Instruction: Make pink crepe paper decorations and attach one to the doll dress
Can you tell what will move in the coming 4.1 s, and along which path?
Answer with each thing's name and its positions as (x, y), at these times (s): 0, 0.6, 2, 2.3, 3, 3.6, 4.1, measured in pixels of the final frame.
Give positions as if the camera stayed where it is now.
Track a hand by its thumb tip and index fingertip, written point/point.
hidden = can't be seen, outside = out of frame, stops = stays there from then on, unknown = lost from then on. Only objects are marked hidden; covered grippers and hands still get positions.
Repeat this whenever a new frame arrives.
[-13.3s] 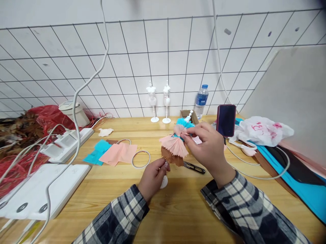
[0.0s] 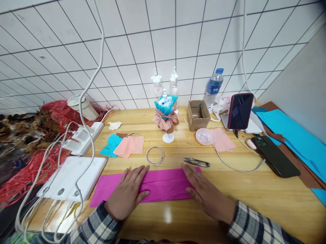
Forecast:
magenta crepe paper strip: (150, 186) (150, 187) (150, 179) (184, 160) (149, 168) (151, 160) (152, 154)
black thread snips: (197, 162) (197, 162) hidden (196, 162) (199, 162) (199, 159) (201, 148)
left hand: (149, 188)/(150, 168) (141, 227)/(146, 194) (157, 156)/(164, 147) (176, 170)/(179, 157) (159, 168)/(158, 159) (169, 155)/(169, 151) (167, 155)/(167, 150)
right hand: (187, 190)/(183, 167) (195, 178)/(187, 180) (201, 159)/(195, 163) (183, 159)/(183, 159) (190, 155)/(192, 156) (189, 153)/(190, 156) (188, 148)/(194, 155)

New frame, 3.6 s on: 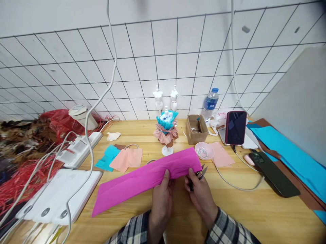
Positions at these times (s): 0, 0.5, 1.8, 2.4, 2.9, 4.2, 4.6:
magenta crepe paper strip: (150, 176) (151, 169) (149, 177) (150, 178) hidden (152, 176) (153, 179)
black thread snips: (199, 176) (201, 164) (179, 191) (178, 189) (178, 187) (177, 190) (179, 186)
left hand: (169, 171)/(168, 166) (167, 170)/(167, 165) (170, 174)/(170, 176) (170, 175)/(169, 173) unknown
right hand: (189, 169)/(190, 172) (188, 164)/(194, 171) (176, 182)/(172, 190) (176, 182)/(175, 193) (176, 182)/(175, 193) (177, 183)/(174, 194) (179, 182)/(176, 193)

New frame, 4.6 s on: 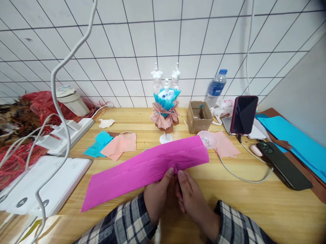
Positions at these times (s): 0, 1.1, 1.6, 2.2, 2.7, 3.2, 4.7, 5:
magenta crepe paper strip: (148, 167) (144, 163) (145, 165) (147, 166) (149, 172) (149, 197) (146, 183) (152, 186)
black thread snips: (177, 176) (174, 173) (177, 178) (179, 182) (196, 174) (194, 176) (187, 167) (183, 174)
left hand: (175, 168)/(172, 164) (166, 163)/(165, 159) (170, 166)/(169, 161) (170, 169)/(169, 163) (177, 176)/(175, 166) unknown
right hand: (178, 171)/(174, 183) (176, 172)/(173, 182) (179, 171)/(175, 184) (179, 172)/(176, 188) (187, 164)/(188, 166) (180, 176)/(179, 166) (190, 160)/(186, 174) (185, 164)/(184, 180)

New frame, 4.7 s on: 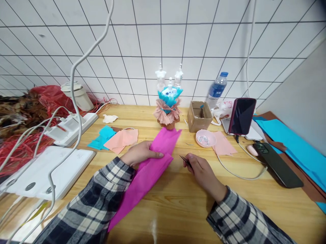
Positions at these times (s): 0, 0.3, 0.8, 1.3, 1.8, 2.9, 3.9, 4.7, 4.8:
magenta crepe paper strip: (147, 174) (152, 176) (153, 178) stops
black thread snips: (186, 161) (182, 167) (181, 167) (182, 167) (181, 166) (179, 165) stops
left hand: (166, 158)/(167, 153) (169, 162)/(173, 156) (173, 164)/(176, 157) (173, 164)/(177, 158) (174, 166)/(177, 159) (177, 168)/(178, 162) (177, 165)/(176, 161) stops
right hand: (189, 155)/(184, 168) (184, 158)/(182, 174) (183, 159)/(183, 174) (183, 159)/(183, 172) (182, 160)/(183, 172) (179, 162)/(180, 172) (177, 162)/(177, 171) (178, 161)/(183, 174) (178, 161)/(184, 174)

